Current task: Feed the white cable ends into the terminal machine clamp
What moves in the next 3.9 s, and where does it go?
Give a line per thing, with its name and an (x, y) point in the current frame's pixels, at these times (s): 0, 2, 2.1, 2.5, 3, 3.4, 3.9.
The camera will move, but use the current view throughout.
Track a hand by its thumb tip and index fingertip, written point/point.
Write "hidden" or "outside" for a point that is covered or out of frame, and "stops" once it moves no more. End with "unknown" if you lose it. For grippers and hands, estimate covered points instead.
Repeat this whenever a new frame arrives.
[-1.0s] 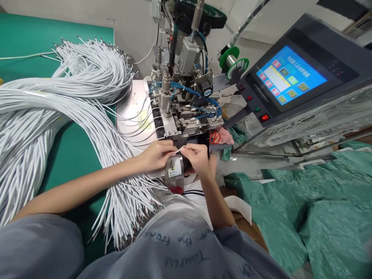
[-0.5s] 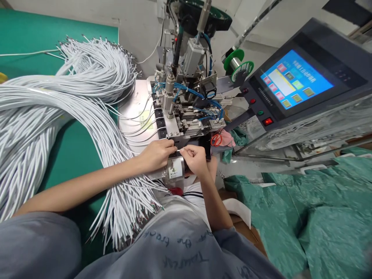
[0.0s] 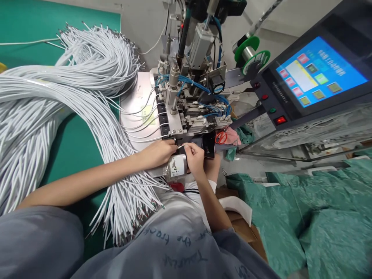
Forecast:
white cable: (180, 147) (175, 146) (172, 147) (159, 140) stops
white cable: hidden hidden hidden hidden (178, 161) (185, 156) (184, 152)
left hand: (174, 150)/(174, 154) (161, 148)/(162, 152) (161, 148)/(161, 152) (156, 139)/(158, 142) (185, 164)/(186, 161) (184, 158)/(184, 162) (182, 154)/(185, 157)
right hand: (186, 146)/(182, 148) (181, 140)/(183, 147) (188, 141)/(187, 147) (149, 178)/(144, 175) (173, 169)/(172, 172) (192, 156)/(189, 155) (186, 152)/(183, 154)

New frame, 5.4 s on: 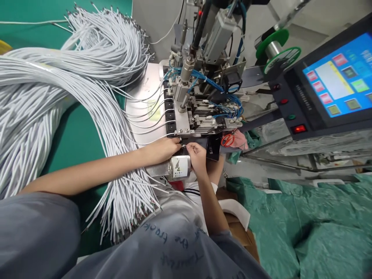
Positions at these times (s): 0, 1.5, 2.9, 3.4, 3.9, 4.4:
white cable: (183, 146) (178, 146) (167, 135) stops
left hand: (173, 149)/(175, 151) (166, 146)/(165, 150) (188, 159)/(191, 161) (184, 157)/(188, 160) (186, 161)/(179, 164) (182, 155)/(182, 156)
right hand: (187, 145)/(186, 147) (194, 143)/(192, 148) (195, 158)/(195, 157) (192, 158)/(188, 160) (190, 156)/(186, 163) (191, 152)/(190, 162)

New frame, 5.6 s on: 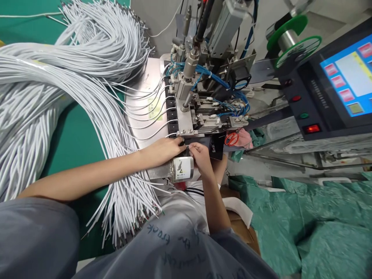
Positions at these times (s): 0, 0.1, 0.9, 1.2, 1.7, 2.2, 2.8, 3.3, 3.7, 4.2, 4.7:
white cable: (186, 146) (186, 147) (186, 147) (187, 147) (184, 148) (172, 134) (170, 134) (168, 123) stops
white cable: hidden hidden hidden hidden hidden hidden hidden hidden (159, 191) (188, 153) (191, 150)
left hand: (176, 149)/(185, 147) (176, 149)/(185, 147) (177, 149)/(185, 147) (177, 149)/(185, 147) (172, 148)/(174, 150) (163, 138)/(167, 138) (164, 137)/(166, 137) (191, 170)/(189, 168) (195, 182)/(193, 178) (182, 152)/(183, 157) (187, 152)/(192, 155)
right hand: (189, 146)/(189, 149) (189, 146)/(189, 149) (195, 148)/(189, 146) (193, 146)/(191, 144) (188, 144)/(189, 150) (167, 171)/(163, 171) (142, 163)/(141, 165) (155, 172)/(152, 158) (165, 185)/(156, 183) (193, 153)/(195, 149) (195, 151)/(192, 149)

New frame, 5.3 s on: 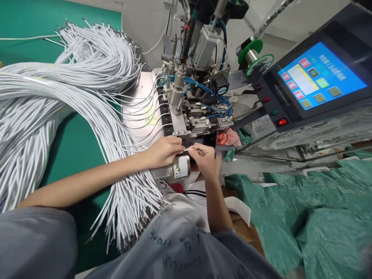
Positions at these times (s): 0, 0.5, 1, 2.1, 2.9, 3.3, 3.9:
white cable: (187, 149) (186, 149) (182, 147) stops
left hand: (181, 150)/(183, 155) (179, 151)/(180, 150) (173, 150)/(174, 152) (172, 150)/(181, 147) stops
right hand: (188, 149)/(189, 154) (188, 148)/(190, 158) (188, 146)/(185, 149) (185, 145)/(185, 150) (185, 145)/(184, 148) stops

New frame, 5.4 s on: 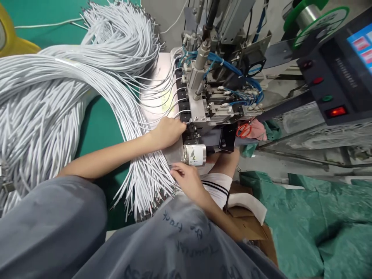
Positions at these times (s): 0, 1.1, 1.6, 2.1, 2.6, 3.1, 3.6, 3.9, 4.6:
white cable: hidden (204, 145) (208, 137) (206, 142) (207, 143) (206, 143) (202, 136) stops
left hand: (179, 127)/(180, 128) (206, 143)/(210, 143) (205, 138)/(208, 139) (206, 144)/(207, 147) (205, 146)/(206, 150) (196, 141)/(202, 143) (195, 139)/(195, 142) (188, 139)/(199, 136) (188, 139)/(199, 135)
right hand: (174, 170)/(172, 168) (197, 149)/(198, 152) (210, 139)/(208, 140) (208, 141)/(206, 146) (208, 142)/(206, 146) (210, 142)/(216, 156) (206, 135)/(202, 141) (203, 135)/(201, 137) (202, 134)/(203, 138)

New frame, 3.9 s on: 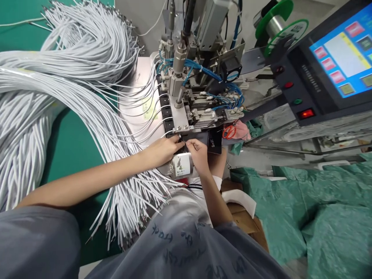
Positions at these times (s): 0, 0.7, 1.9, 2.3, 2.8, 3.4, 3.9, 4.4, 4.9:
white cable: (184, 143) (184, 142) (180, 145) (179, 145) (178, 145) (164, 130) (167, 129) (166, 134) (166, 134)
white cable: hidden hidden hidden hidden hidden hidden (155, 182) (189, 156) (189, 152)
left hand: (172, 148)/(184, 143) (172, 148)/(183, 142) (165, 148)/(167, 151) (164, 148)/(165, 150) (165, 147)/(165, 149) (160, 134)/(159, 136) (163, 131)/(158, 137) (187, 157)/(190, 152) (186, 153)/(189, 157)
right hand: (187, 142)/(186, 144) (187, 141)/(187, 145) (186, 146)/(180, 143) (193, 140)/(189, 141) (186, 137)/(188, 144) (166, 183)/(161, 182) (156, 188)/(148, 183) (184, 160)/(188, 159) (191, 152)/(190, 153)

